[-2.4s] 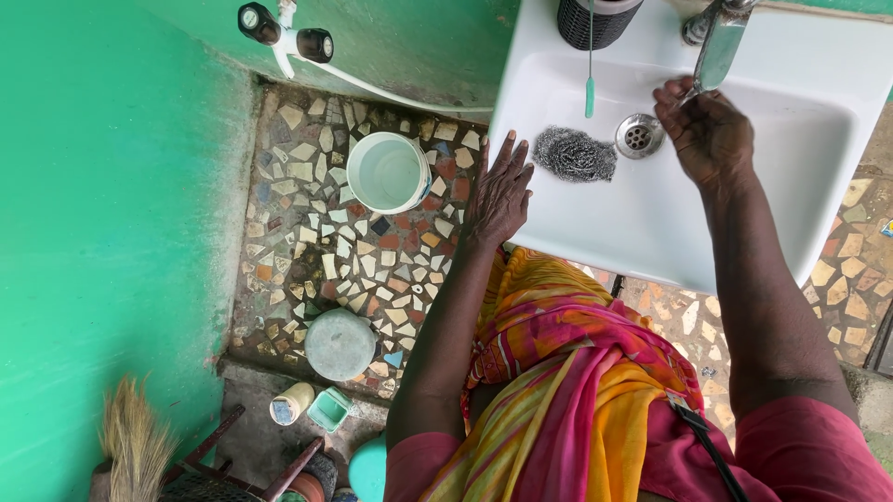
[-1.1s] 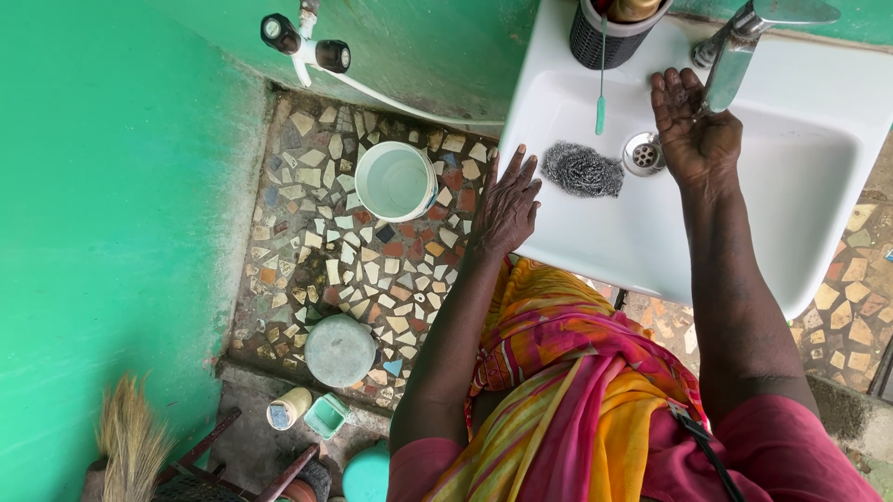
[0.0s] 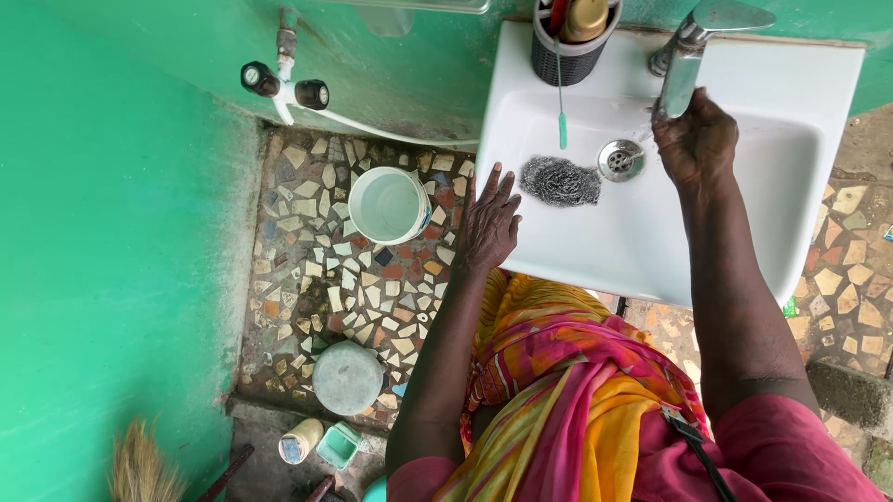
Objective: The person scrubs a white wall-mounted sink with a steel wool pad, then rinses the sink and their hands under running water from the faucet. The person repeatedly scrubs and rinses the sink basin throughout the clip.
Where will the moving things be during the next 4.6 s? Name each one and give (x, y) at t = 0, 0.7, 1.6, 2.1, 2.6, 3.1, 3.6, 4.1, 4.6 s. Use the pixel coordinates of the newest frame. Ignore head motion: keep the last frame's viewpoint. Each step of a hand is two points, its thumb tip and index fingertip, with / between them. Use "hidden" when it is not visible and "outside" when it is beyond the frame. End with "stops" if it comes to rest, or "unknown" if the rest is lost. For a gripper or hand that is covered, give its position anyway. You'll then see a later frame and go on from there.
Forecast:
left hand: (519, 216)/(515, 200) (518, 217)/(516, 202) (520, 217)/(517, 201) (519, 215)/(515, 202) (519, 218)/(516, 204) (518, 217)/(515, 204) (519, 214)/(515, 201) (514, 213)/(516, 205) (479, 204)/(473, 169)
right hand: (697, 98)/(680, 91) (680, 96)/(694, 45) (722, 138)/(755, 107) (672, 102)/(662, 101) (704, 93)/(742, 47) (798, 110)/(864, 78) (735, 251)/(791, 213) (674, 145)/(647, 144) (517, 200)/(505, 188)

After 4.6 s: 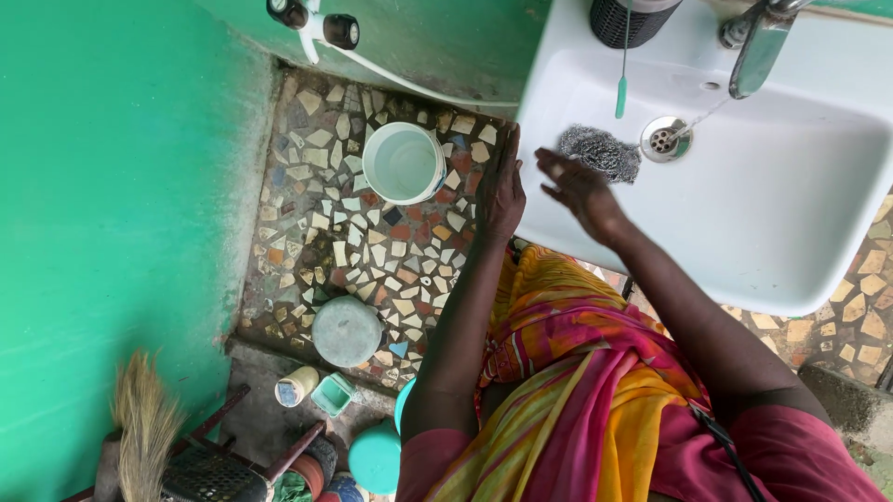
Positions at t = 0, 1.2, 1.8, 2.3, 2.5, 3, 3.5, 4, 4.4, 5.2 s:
steel wool scrubbing pad: (600, 153) (599, 165) (855, 61) (827, 65) stops
left hand: (516, 168)/(516, 129) (538, 178)/(512, 120) (543, 173)/(521, 113) (552, 190)/(559, 161) (552, 191)/(555, 164) (553, 193)/(555, 170) (561, 186)/(564, 163) (562, 192)/(569, 161) (557, 195)/(576, 162) (562, 201)/(573, 167)
right hand: (560, 167)/(546, 154) (604, 191)/(609, 153) (789, 98)/(806, 47) (703, 96)/(699, 87) (699, 101)/(698, 99) (704, 50)/(709, 20) (642, 131)/(631, 133) (714, 218)/(764, 181) (568, 194)/(580, 153) (577, 239)/(589, 210)

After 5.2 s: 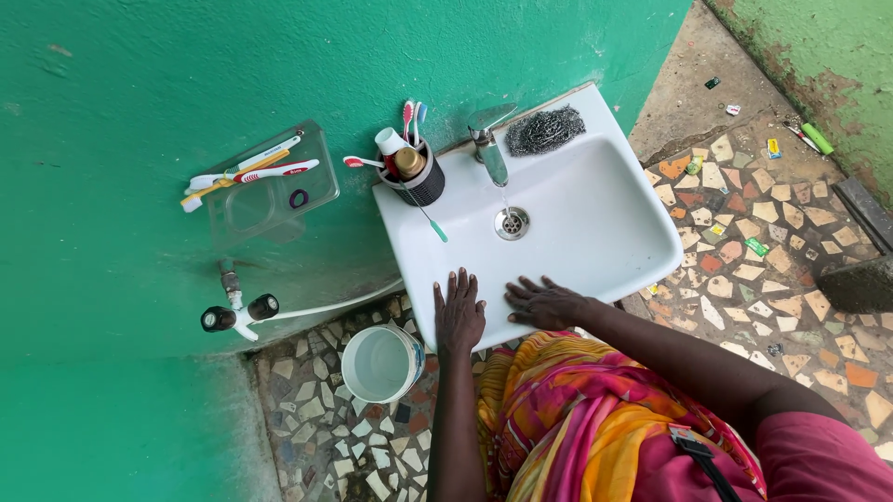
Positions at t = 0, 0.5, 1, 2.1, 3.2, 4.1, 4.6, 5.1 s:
left hand: (482, 304)/(471, 278) (478, 299)/(470, 286) (484, 301)/(472, 294) (471, 299)/(464, 292) (455, 306)/(411, 295) (430, 306)/(402, 299) (420, 312)/(397, 306) (441, 302)/(405, 295)
right hand: (511, 321)/(506, 294) (639, 293)/(636, 267) (622, 266)/(622, 256) (483, 212)/(486, 218) (602, 286)/(601, 269) (457, 251)/(460, 262) (388, 266)/(372, 238) (480, 337)/(461, 312)

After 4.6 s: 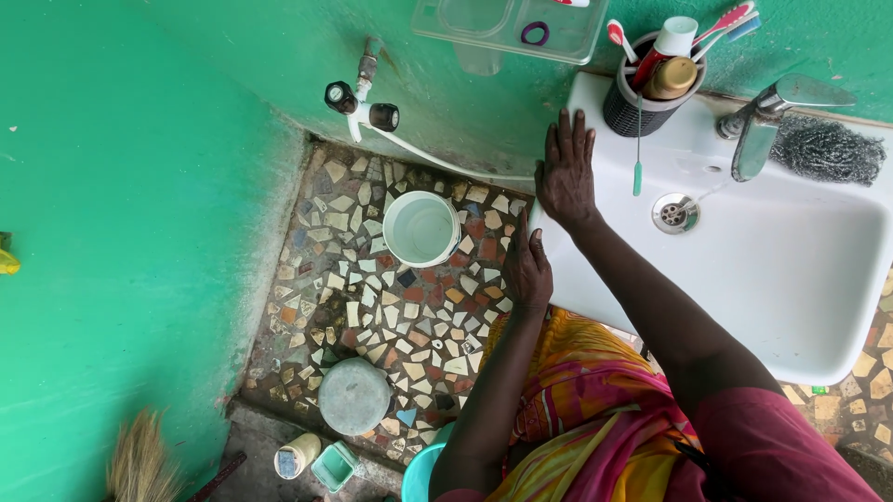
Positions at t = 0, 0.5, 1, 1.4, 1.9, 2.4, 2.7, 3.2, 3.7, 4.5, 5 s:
left hand: (537, 231)/(520, 208) (563, 237)/(535, 204) (595, 256)/(583, 213) (596, 256)/(584, 233) (597, 249)/(583, 234) (598, 252)/(589, 238) (599, 253)/(590, 239) (597, 253)/(588, 238) (598, 252)/(590, 239) (596, 248)/(594, 226) (598, 255)/(591, 239)
right hand: (540, 163)/(551, 124) (565, 294)/(561, 258) (652, 293)/(660, 255) (734, 189)/(714, 188) (786, 194)/(784, 197) (852, 262)/outside (851, 313)/(892, 304) (727, 335)/(745, 318) (744, 211)/(720, 202) (699, 349)/(695, 317) (667, 296)/(679, 260)

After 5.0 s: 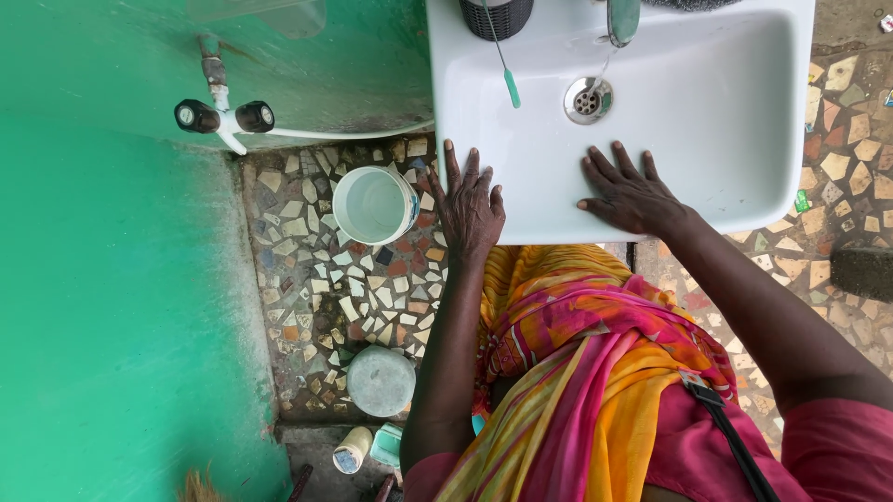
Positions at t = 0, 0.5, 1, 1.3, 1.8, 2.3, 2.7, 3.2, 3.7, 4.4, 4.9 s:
right hand: (582, 199)/(586, 156) (595, 197)/(619, 147) (547, 182)/(559, 129) (635, 162)/(657, 109) (523, 167)/(516, 122) (595, 125)/(610, 77) (598, 101)/(586, 94) (551, 110)/(544, 125) (643, 170)/(650, 117) (615, 120)/(626, 70) (569, 140)/(564, 94)

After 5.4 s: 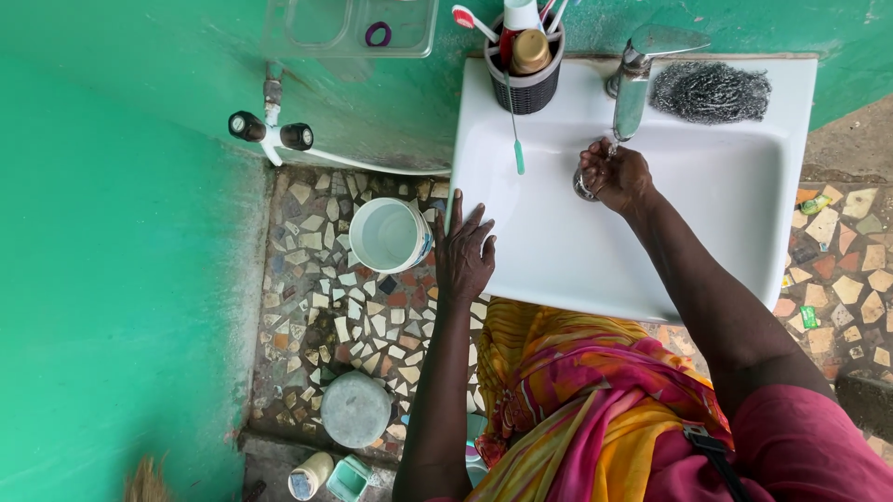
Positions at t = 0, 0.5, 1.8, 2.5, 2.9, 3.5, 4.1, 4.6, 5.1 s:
steel wool scrubbing pad: (710, 92) (710, 92) (710, 92) (710, 92) (710, 92) (710, 92) (581, 207) (504, 239) (506, 238)
left hand: (491, 237)/(491, 226) (486, 239)/(487, 227) (485, 237)/(486, 226) (485, 238)/(485, 226) (483, 237)/(484, 228) (487, 235)/(487, 225) (489, 231)/(481, 210) (489, 244)/(487, 231) (491, 242)/(487, 229)
right hand: (609, 148)/(599, 149) (564, 114)/(558, 85) (588, 165)/(596, 123) (545, 107)/(561, 74) (524, 127)/(559, 64) (661, 164)/(665, 134) (579, 219)/(583, 189) (599, 165)/(578, 170) (654, 116)/(640, 120)

